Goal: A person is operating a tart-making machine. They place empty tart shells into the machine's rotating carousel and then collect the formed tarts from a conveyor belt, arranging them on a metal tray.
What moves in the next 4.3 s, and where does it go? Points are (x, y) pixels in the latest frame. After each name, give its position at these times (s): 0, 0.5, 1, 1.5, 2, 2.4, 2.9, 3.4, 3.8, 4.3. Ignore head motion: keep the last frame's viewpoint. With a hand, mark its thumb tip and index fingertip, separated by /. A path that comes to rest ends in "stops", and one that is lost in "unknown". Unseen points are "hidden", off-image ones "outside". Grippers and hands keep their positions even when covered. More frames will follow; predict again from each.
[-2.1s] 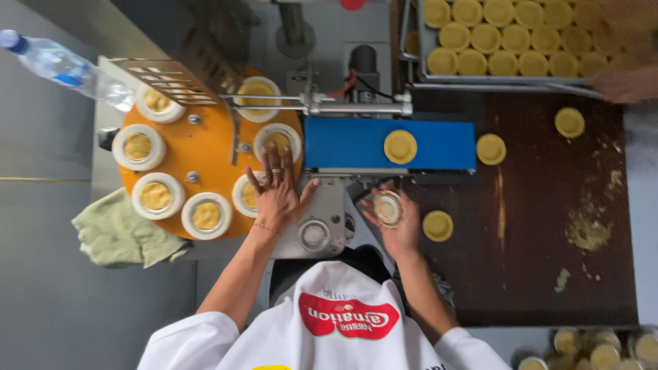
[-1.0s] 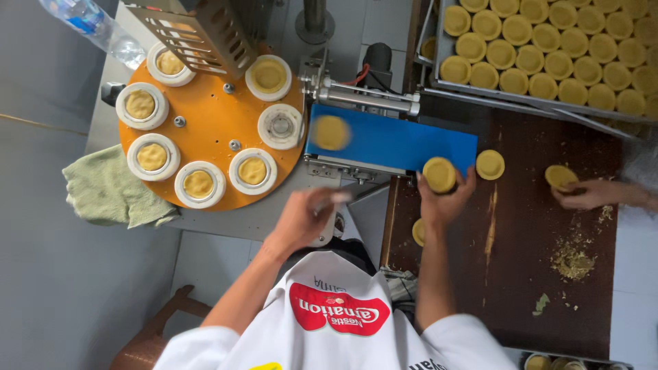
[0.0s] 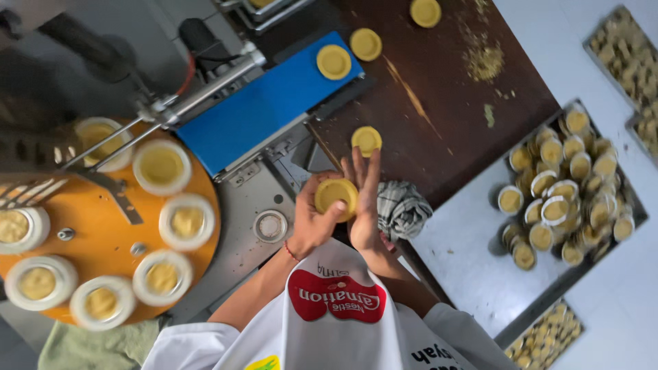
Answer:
yellow tart shell: (336, 197) (354, 196) (343, 197) (359, 207) (397, 140) (395, 129) stops
yellow tart shell: (101, 142) (101, 142) (101, 142) (101, 142) (101, 142) (101, 142) (282, 131) (302, 171) (299, 168) (307, 171)
left hand: (345, 207)/(340, 176) (319, 181)/(332, 156) (290, 170)/(307, 151) (352, 188)/(369, 176) (320, 178)/(322, 169) (280, 191)/(276, 185) (260, 180)/(258, 168) (299, 181)/(315, 159) (288, 195)/(261, 158) (241, 168)/(249, 144)
right hand: (360, 205)/(381, 157) (410, 196)/(371, 158) (405, 187)/(356, 161) (406, 168)/(359, 152) (390, 129)/(401, 121) (297, 126)/(316, 79) (289, 166)/(294, 105) (313, 155)/(310, 109) (331, 139)/(299, 133) (347, 138)/(299, 141)

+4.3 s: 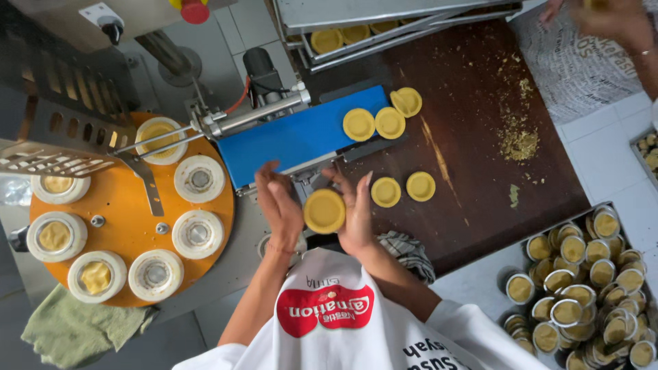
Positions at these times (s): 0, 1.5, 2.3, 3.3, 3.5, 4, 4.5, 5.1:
yellow tart shell: (324, 211) (339, 226) hidden (399, 163) stops
yellow tart shell: (159, 139) (159, 139) (395, 105) (335, 179) (307, 210) (307, 211) (324, 224) (355, 234)
left hand: (265, 191)/(279, 170) (296, 201)/(310, 183) (295, 214)/(300, 207) (301, 212)/(304, 198) (285, 209)/(298, 188) (248, 208)/(264, 187) (301, 212)/(326, 197) (355, 224)/(369, 215)
right hand: (369, 187)/(325, 177) (379, 191)/(330, 191) (361, 141)/(388, 108) (332, 209)/(365, 153) (310, 246)/(333, 170) (350, 182)/(305, 173) (370, 176)/(321, 162) (397, 185)/(367, 165)

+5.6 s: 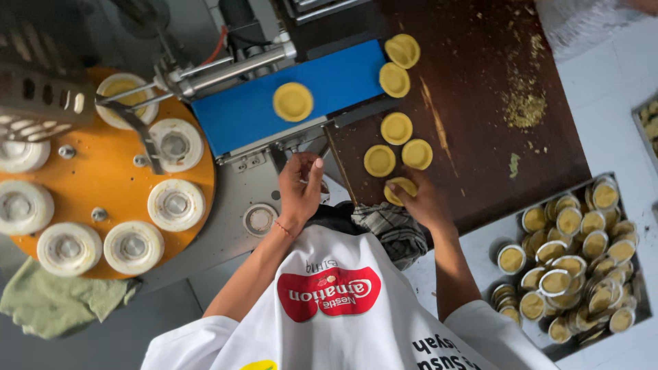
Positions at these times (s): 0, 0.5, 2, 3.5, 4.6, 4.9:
metal tart tin with dough: (293, 102) (331, 87) (328, 187) (448, 150) stops
metal tart tin with dough: (125, 99) (125, 99) (125, 99) (394, 65) (299, 158) (314, 169)
left hand: (322, 168)/(323, 170) (275, 174)/(282, 174) (272, 157)/(295, 159) (304, 179)/(307, 172) (279, 162)/(296, 139) (253, 153)/(270, 121)
right hand: (396, 190)/(399, 175) (322, 110)/(353, 71) (376, 162)/(329, 149) (363, 96)/(398, 70) (300, 175)/(327, 113) (349, 137)/(308, 129)

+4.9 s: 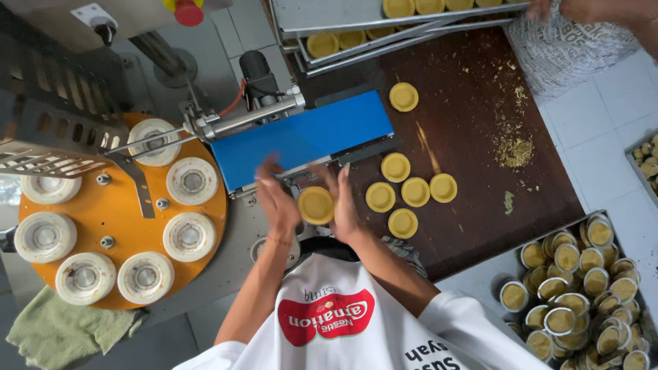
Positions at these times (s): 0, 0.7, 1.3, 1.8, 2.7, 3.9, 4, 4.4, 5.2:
metal tart tin with dough: (316, 206) (334, 209) (350, 212) (382, 198) (388, 211) stops
stack of metal tart tins: hidden hidden hidden hidden (543, 327) outside (465, 362) (318, 311) (234, 318)
metal tart tin with dough: hidden hidden hidden hidden hidden (465, 315) (436, 315) (250, 306) (50, 256)
left hand: (261, 191)/(277, 163) (288, 194)/(292, 167) (326, 174)/(323, 168) (381, 217)/(376, 197) (455, 308)/(452, 297) (461, 336)/(475, 317) (433, 317)/(442, 316) (237, 295)/(255, 289) (88, 252)/(33, 250)
right hand: (348, 177)/(311, 169) (379, 187)/(337, 179) (365, 192)/(349, 194) (413, 145)/(421, 142) (483, 319)/(515, 328) outside/(488, 364) outside/(466, 336) (338, 312)/(311, 289) (245, 335)/(234, 299)

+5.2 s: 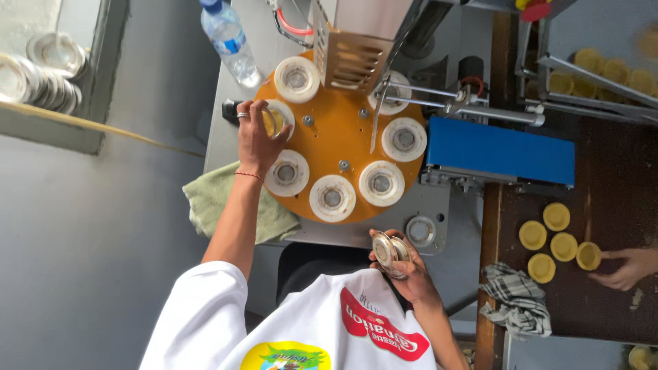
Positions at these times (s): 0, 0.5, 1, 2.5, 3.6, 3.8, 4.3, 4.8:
stack of metal tart tins: (390, 253) (391, 234) (367, 236) (390, 222) (379, 218) (383, 214) hidden hidden
metal tart tin with dough: hidden (288, 176) (287, 173) (307, 75) (307, 75) (307, 75) hidden hidden
metal tart tin with dough: hidden hidden hidden (333, 197) (293, 169) stops
metal tart tin with dough: hidden hidden hidden hidden (346, 193) (301, 129) stops
left hand: (290, 135)/(267, 110) (317, 193)/(300, 161) (315, 189)/(288, 151) (339, 232)/(344, 207) (357, 229)/(355, 202) (389, 227)/(390, 213) (384, 219)/(381, 188) (354, 244)/(348, 201)
right hand: (398, 271)/(389, 238) (405, 242)/(390, 219) (382, 239)/(362, 218) (412, 213)/(387, 202) (393, 211)/(384, 197) (403, 205)/(386, 199) (399, 227)/(414, 215) (388, 241)/(401, 229)

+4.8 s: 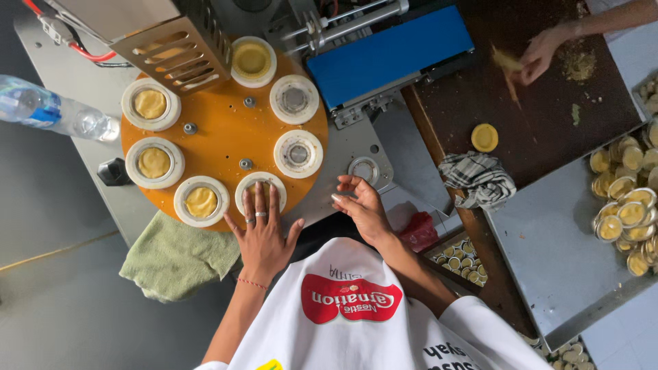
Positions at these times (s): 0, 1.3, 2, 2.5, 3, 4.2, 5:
stack of metal tart tins: hidden (641, 233) (602, 211) (588, 196) hidden (298, 218) (285, 208)
left hand: (305, 227)/(276, 193) (640, 324)/(649, 300) outside unknown
right hand: (336, 202)/(342, 184) (576, 242)/(610, 245) (573, 215)/(614, 220) (569, 205)/(622, 198) (580, 260)/(588, 230) (309, 217)/(294, 198) (299, 191)/(284, 188)

